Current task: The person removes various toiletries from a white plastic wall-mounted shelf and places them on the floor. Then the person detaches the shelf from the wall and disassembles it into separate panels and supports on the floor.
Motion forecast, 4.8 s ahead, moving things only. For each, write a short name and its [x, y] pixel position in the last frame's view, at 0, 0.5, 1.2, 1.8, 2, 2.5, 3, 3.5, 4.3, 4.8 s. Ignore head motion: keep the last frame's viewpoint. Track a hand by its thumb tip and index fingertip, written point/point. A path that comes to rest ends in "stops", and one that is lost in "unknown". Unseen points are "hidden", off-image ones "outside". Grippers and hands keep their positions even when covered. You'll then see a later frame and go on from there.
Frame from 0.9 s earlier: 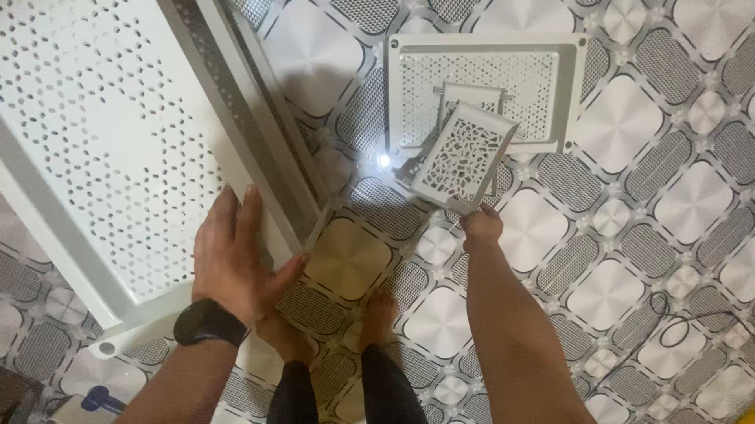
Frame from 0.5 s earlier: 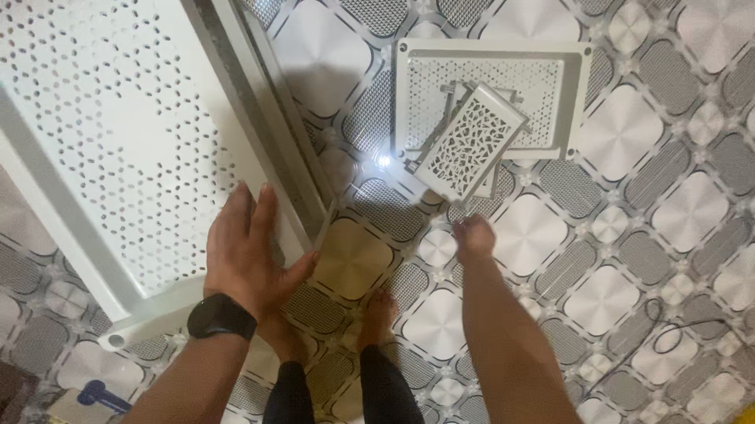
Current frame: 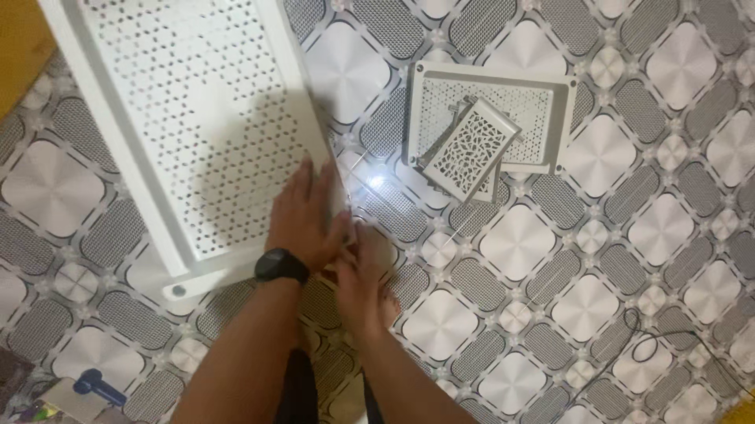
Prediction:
white plastic shelf rack with perforated trays: [195, 124] [264, 125] [221, 126] [174, 181] [169, 175] [175, 188] [183, 177] [180, 184] [183, 181] [205, 189]
left hand: [345, 215]/[323, 163] [291, 274]/[276, 224] [343, 239]/[333, 220] [360, 231]/[343, 210] [350, 226]/[330, 202] [298, 230]/[324, 227] [322, 212]/[333, 209] [332, 210]/[339, 207] [295, 231]/[299, 230] [267, 271]/[255, 262]
right hand: [342, 255]/[359, 224] [378, 222]/[399, 199] [380, 206]/[368, 201] [371, 239]/[366, 225] [366, 230]/[357, 224] [358, 210]/[344, 215] [363, 194]/[344, 197] [363, 189]/[346, 192] [353, 189]/[340, 198] [352, 260]/[333, 265]

